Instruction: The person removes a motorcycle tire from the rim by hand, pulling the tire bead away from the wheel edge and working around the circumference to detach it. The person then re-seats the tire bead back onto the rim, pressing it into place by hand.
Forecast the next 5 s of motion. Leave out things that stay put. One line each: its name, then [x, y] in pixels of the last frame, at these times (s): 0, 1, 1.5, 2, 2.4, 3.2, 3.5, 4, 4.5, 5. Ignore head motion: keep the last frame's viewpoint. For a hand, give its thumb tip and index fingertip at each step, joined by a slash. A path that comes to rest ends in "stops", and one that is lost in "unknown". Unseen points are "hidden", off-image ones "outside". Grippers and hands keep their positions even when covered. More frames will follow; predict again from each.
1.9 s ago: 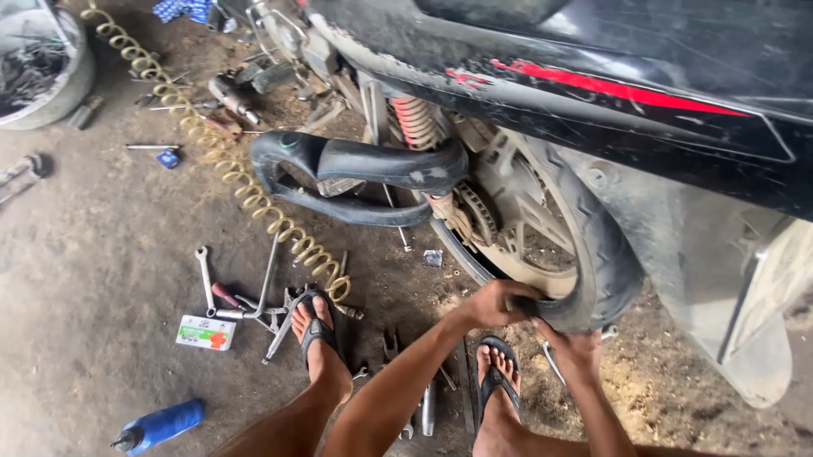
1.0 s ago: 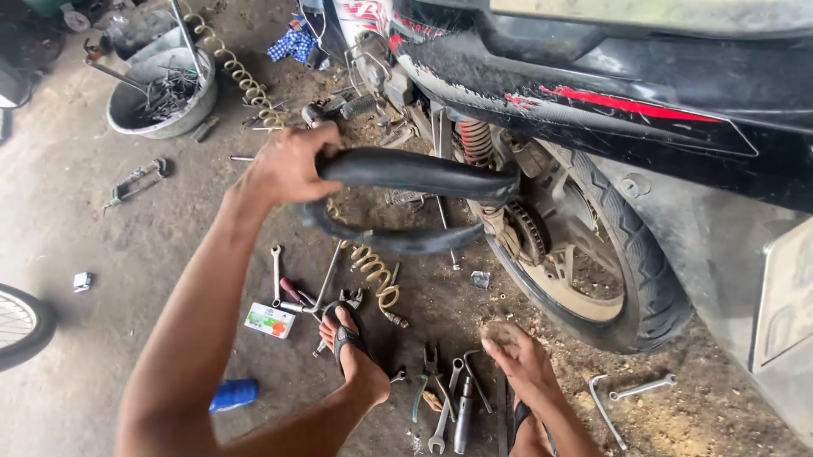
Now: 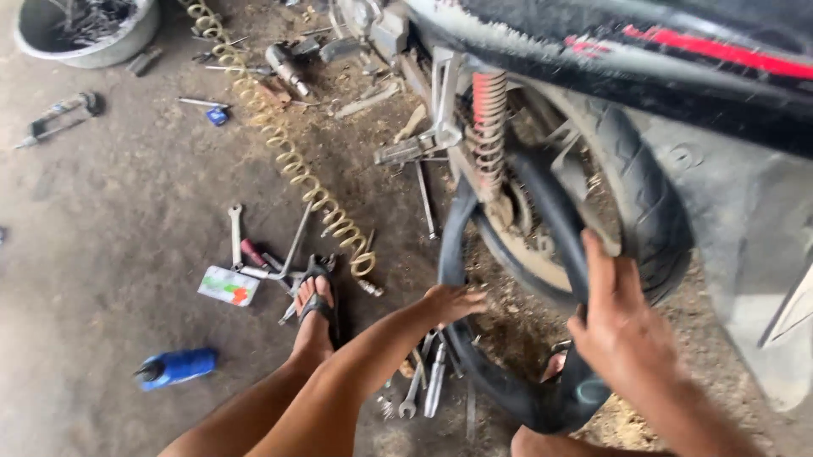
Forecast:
black rubber inner tube: [565, 241] [572, 240] [590, 245] [592, 226] [592, 224] [600, 221] [610, 221] [611, 211] [596, 202] [599, 201]
motorcycle rear wheel with black tire: [597, 197] [597, 197] [597, 197] [597, 197] [597, 197] [597, 197] [606, 189] [600, 180] [602, 181] [593, 175]
left hand: [443, 326]/[487, 307] [465, 359]/[471, 371] [439, 277]/[435, 267] [482, 212]/[495, 228] [514, 291]/[523, 262] [528, 308]/[525, 284] [538, 318]/[531, 290] [545, 327]/[535, 293] [551, 315]/[543, 304] [553, 328]/[546, 308]
right hand: [571, 319]/[594, 236] [503, 308]/[501, 295] [532, 348]/[529, 347] [553, 292]/[550, 257] [548, 296]/[535, 271] [543, 286]/[536, 269] [556, 285]/[558, 289] [544, 276]/[551, 283] [478, 249]/[479, 241] [492, 248]/[502, 243]

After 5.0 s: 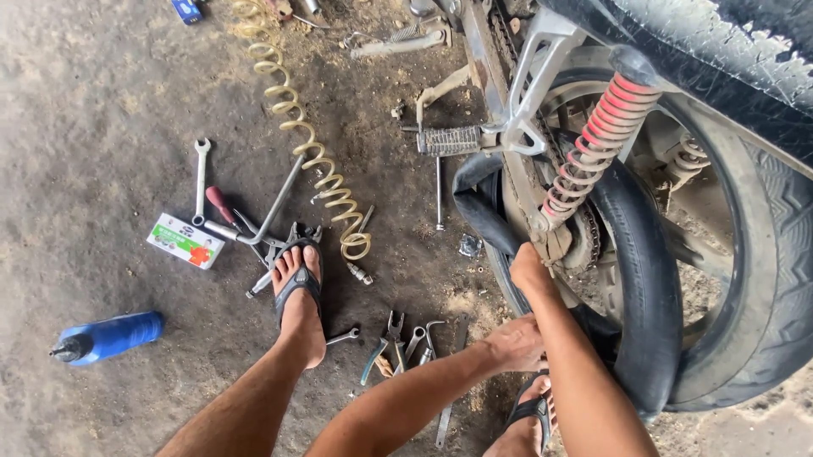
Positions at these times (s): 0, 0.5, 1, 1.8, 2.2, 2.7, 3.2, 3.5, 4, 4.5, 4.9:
black rubber inner tube: [638, 241] [640, 247] [645, 250] [648, 249] [654, 236] [637, 242] stops
motorcycle rear wheel with black tire: [673, 235] [676, 241] [682, 238] [686, 241] [696, 236] [688, 244] [685, 239] stops
left hand: [558, 372]/[554, 346] [542, 358]/[550, 338] [510, 310]/[516, 309] [517, 308]/[520, 303] [509, 290]/[512, 287] [519, 291]/[528, 286] [507, 288]/[525, 283] [509, 295]/[520, 284] [522, 276]/[514, 280] [522, 285]/[519, 290] [524, 290]/[519, 295]
right hand: [509, 268]/[521, 263] [506, 286]/[517, 256] [530, 406]/[583, 358] [559, 354]/[559, 337] [530, 326]/[542, 315] [534, 327]/[546, 311] [517, 331]/[534, 328] [528, 304]/[532, 311] [517, 314]/[527, 319] [519, 312]/[532, 314] [524, 283]/[527, 286]

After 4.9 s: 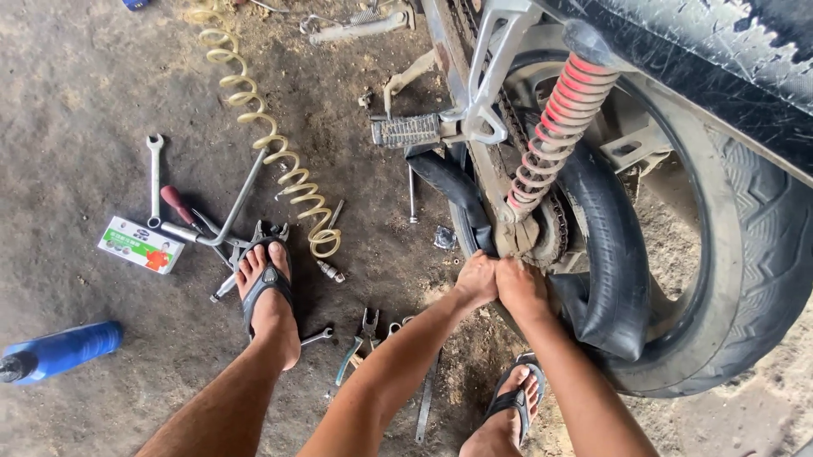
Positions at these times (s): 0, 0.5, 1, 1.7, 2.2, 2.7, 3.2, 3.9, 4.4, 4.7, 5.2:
left hand: [499, 279]/[494, 284] [499, 280]/[493, 282] [502, 290]/[487, 290] [503, 294]/[490, 292] [505, 297]/[488, 295] [501, 291]/[487, 289] [504, 301]/[488, 302] [493, 291]/[493, 279] [488, 286]/[487, 273] [489, 284]/[489, 272] [498, 288]/[496, 275]
right hand: [498, 273]/[501, 275] [508, 268]/[510, 257] [511, 274]/[514, 270] [515, 268]/[514, 279] [517, 272]/[518, 281] [512, 274]/[521, 270] [516, 280]/[518, 285] [509, 252]/[513, 252] [502, 257]/[502, 248] [504, 263]/[508, 251] [510, 252]/[510, 264]

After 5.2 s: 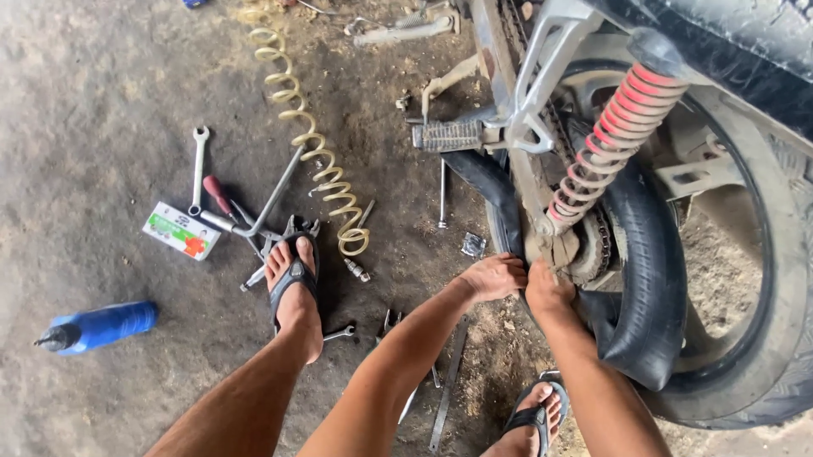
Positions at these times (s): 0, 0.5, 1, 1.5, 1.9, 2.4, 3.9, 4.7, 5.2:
black rubber inner tube: [649, 241] [644, 240] [656, 240] [653, 240] [654, 239] [652, 237] [649, 233] [651, 227] [622, 244]
motorcycle rear wheel with black tire: [691, 235] [688, 234] [683, 233] [685, 234] [686, 237] [687, 233] [682, 229] [682, 226] [681, 250]
left hand: [521, 303]/[520, 289] [510, 299]/[520, 287] [504, 295]/[523, 293] [504, 305]/[529, 301] [516, 304]/[520, 298] [522, 300]/[515, 299] [529, 312]/[516, 306] [525, 321]/[520, 308] [534, 326]/[542, 309]
right hand: [536, 266]/[535, 278] [542, 296]/[541, 287] [580, 324]/[573, 312] [575, 345]/[569, 336] [568, 334]/[568, 336] [537, 287]/[539, 286] [540, 283]/[548, 293] [539, 288]/[544, 290] [549, 336]/[556, 333]

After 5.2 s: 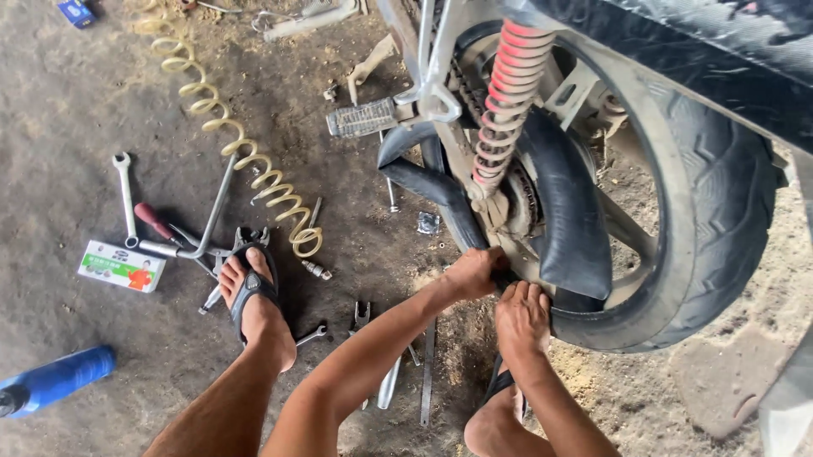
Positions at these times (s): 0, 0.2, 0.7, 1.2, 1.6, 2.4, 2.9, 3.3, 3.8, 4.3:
black rubber inner tube: [565, 197] [557, 194] [549, 198] [545, 196] [551, 197] [553, 188] [554, 184] [556, 187] [547, 188] [546, 158]
motorcycle rear wheel with black tire: [616, 193] [610, 191] [602, 195] [599, 194] [605, 197] [609, 184] stops
left hand: [498, 288]/[504, 271] [512, 254]/[500, 254] [525, 254]/[515, 256] [529, 248]/[521, 262] [527, 255]/[521, 260] [513, 277]/[530, 262] [522, 248]/[547, 255] [516, 264]/[549, 253] [546, 294]/[558, 262] [565, 306]/[571, 269]
right hand: [511, 295]/[517, 291] [511, 299]/[515, 296] [512, 296]/[514, 300] [516, 296]/[517, 303] [509, 304]/[516, 302] [518, 307]/[526, 306] [518, 309]/[526, 304] [519, 307]/[530, 299] [511, 346]/[506, 320] [635, 329]/[588, 324]

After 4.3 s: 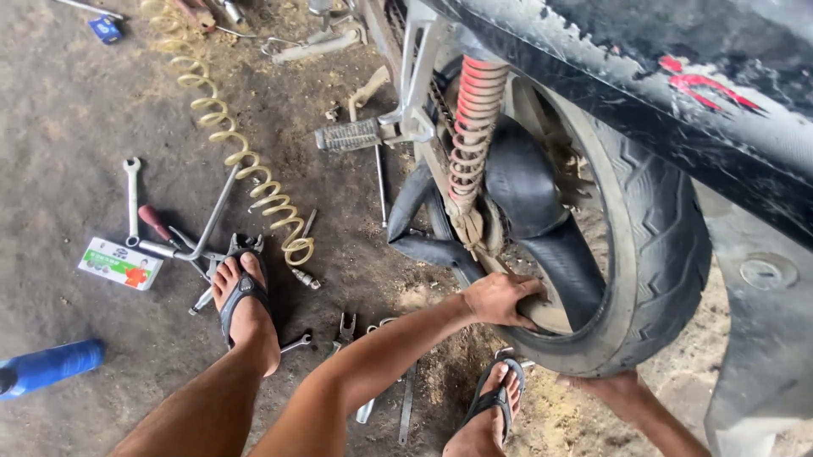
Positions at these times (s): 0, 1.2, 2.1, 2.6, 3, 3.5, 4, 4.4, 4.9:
black rubber inner tube: [523, 184] [550, 162] [576, 202] [589, 189] [600, 191] stops
motorcycle rear wheel with black tire: [584, 213] [564, 208] [583, 203] [574, 196] [585, 198] [586, 202] [586, 203] [588, 204] [594, 205]
left hand: [537, 328]/[545, 292] [559, 250]/[562, 188] [465, 303]/[480, 282] [465, 299]/[475, 284] [458, 293]/[466, 290] [460, 305]/[468, 294] [462, 302]/[467, 294] [461, 301]/[466, 293] [469, 316]/[476, 305]
right hand: [613, 357]/[566, 349] [482, 361]/[484, 322] [498, 322]/[502, 327] [485, 279]/[484, 269] [487, 269]/[491, 273] [483, 273]/[494, 256] [486, 264]/[492, 269] [490, 274]/[496, 268] [500, 281]/[506, 275]

